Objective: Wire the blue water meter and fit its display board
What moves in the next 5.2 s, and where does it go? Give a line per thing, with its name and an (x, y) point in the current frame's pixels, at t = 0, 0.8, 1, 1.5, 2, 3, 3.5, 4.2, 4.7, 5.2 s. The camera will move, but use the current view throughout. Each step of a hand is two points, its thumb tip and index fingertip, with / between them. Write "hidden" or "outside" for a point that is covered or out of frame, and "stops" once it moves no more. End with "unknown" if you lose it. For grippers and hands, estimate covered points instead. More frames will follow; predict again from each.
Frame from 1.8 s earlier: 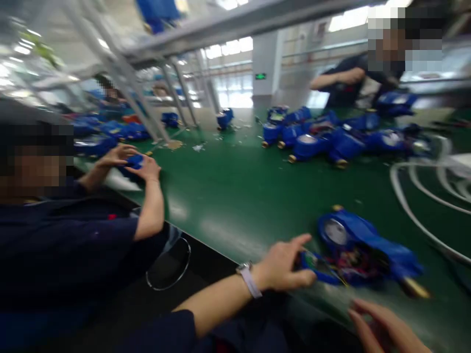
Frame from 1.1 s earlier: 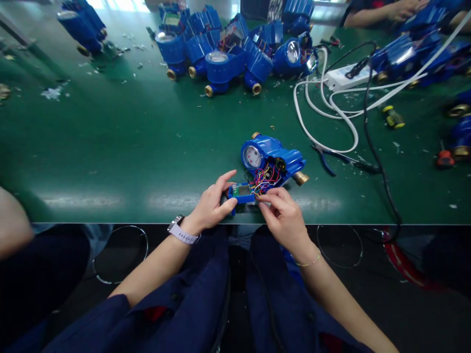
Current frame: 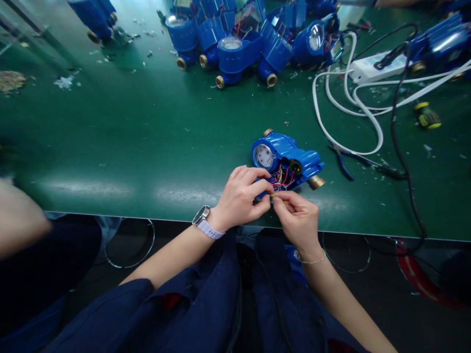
left hand: (268, 193)/(271, 192) (269, 196)/(268, 195) (269, 198)/(269, 198) (267, 198)/(269, 199) (268, 195)/(268, 197) (266, 197)/(264, 197) (264, 197)/(264, 198) (264, 196)/(265, 200) (264, 196)/(265, 202) (262, 193)/(263, 198)
right hand: (275, 198)/(268, 199) (280, 202)/(273, 200) (278, 201)/(274, 200) (276, 200)/(272, 203) (274, 197)/(272, 201) (275, 198)/(267, 201) (275, 198)/(268, 200) (269, 200)/(278, 196) (270, 198)/(278, 196) (264, 199)/(272, 192)

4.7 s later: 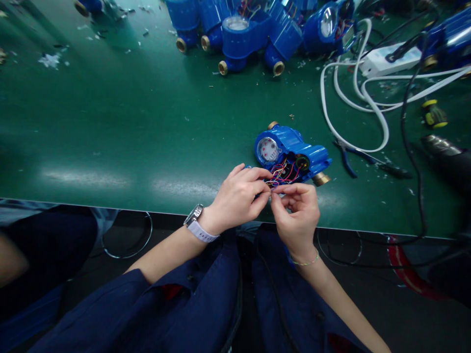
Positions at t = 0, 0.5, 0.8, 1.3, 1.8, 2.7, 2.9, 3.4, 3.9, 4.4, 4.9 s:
small display board in blue frame: hidden hidden hidden hidden (252, 189) hidden hidden hidden (258, 198) (261, 199) (264, 199)
right hand: (274, 194)/(283, 191) (268, 195)/(277, 187) (268, 193)/(275, 184) (272, 195)/(277, 188) (272, 197)/(270, 182) (272, 196)/(269, 197) (272, 197)/(269, 198) (275, 198)/(273, 200) (280, 200)/(277, 200) (281, 202)/(276, 205) (281, 202)/(277, 206)

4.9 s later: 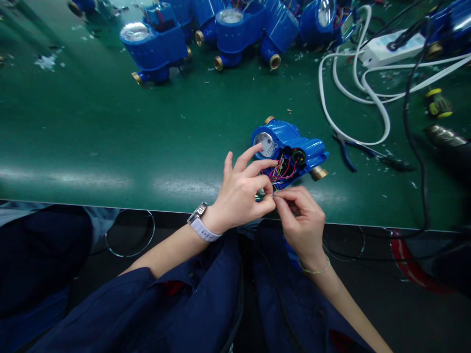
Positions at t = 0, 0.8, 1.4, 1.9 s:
small display board in blue frame: (260, 195) (252, 189) (251, 182) (245, 172)
left hand: (267, 193)/(267, 197) (260, 190)/(262, 192) (252, 193)/(261, 189) (241, 186)/(248, 174)
right hand: (277, 197)/(273, 202) (279, 196)/(276, 199) (387, 195)/(400, 188) (436, 208)/(449, 213)

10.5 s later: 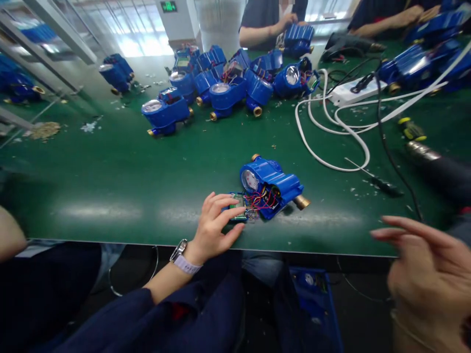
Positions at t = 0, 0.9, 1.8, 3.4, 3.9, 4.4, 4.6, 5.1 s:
small display board in blue frame: (235, 210) hidden hidden hidden hidden hidden hidden (240, 221)
left hand: (241, 221)/(244, 210) (246, 220)/(252, 219) (246, 219)/(249, 224) (245, 218)/(247, 220) unknown
right hand: (367, 231)/(364, 219) (254, 224)/(251, 226) (254, 220)/(252, 228) (255, 220)/(251, 224) unknown

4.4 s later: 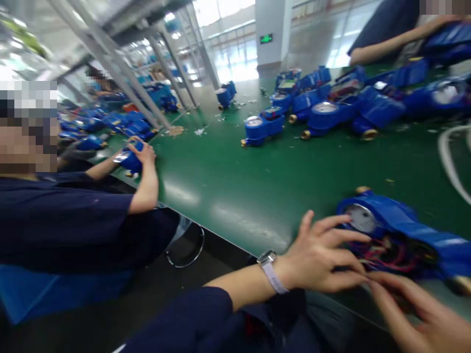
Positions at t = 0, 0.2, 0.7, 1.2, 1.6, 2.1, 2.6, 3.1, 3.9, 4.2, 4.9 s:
small display board in blue frame: hidden hidden (340, 264) (338, 264) (337, 264) (337, 264) (337, 263) (335, 262) (329, 246) (331, 246) (330, 242)
bunch of thin coloured meter wires: (383, 257) (380, 257) (384, 258) (382, 256) (380, 255) (381, 256) (381, 255) (378, 253) (374, 250) stops
left hand: (365, 278)/(355, 271) (360, 269)/(351, 271) (359, 272)/(360, 276) (354, 270)/(356, 276) (354, 269)/(356, 276) (353, 269)/(353, 275) (351, 269)/(351, 275) (349, 267)/(352, 276) (346, 247)/(344, 254) (347, 243)/(343, 250) (344, 235)/(341, 242)

